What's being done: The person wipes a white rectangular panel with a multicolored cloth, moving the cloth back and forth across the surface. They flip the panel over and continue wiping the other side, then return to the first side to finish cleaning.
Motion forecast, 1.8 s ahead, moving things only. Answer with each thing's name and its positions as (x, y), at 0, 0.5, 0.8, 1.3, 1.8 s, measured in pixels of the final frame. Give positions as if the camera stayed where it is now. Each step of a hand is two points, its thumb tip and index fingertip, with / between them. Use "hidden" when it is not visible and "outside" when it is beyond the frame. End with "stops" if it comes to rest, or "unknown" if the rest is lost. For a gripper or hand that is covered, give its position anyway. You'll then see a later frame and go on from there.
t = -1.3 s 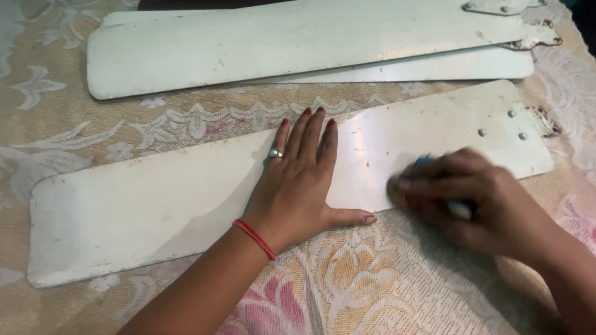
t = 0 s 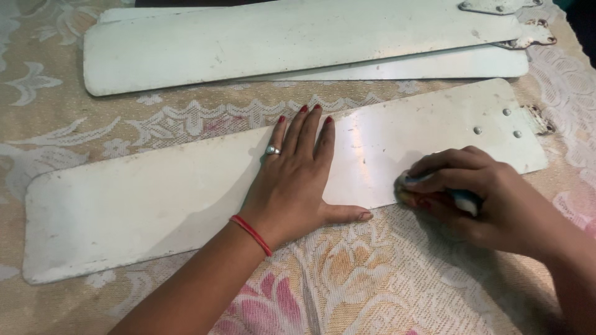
multicolored cloth: (430, 194) (439, 172) (411, 166) (365, 192) (381, 184)
left hand: (371, 221)/(322, 118) (344, 230)/(302, 123) (297, 243)/(257, 137) (297, 243)/(251, 141) (297, 240)/(253, 140)
right hand: (429, 203)/(414, 191) (433, 185)/(424, 163) (399, 178)/(386, 155) (365, 208)/(348, 188) (376, 202)/(364, 191)

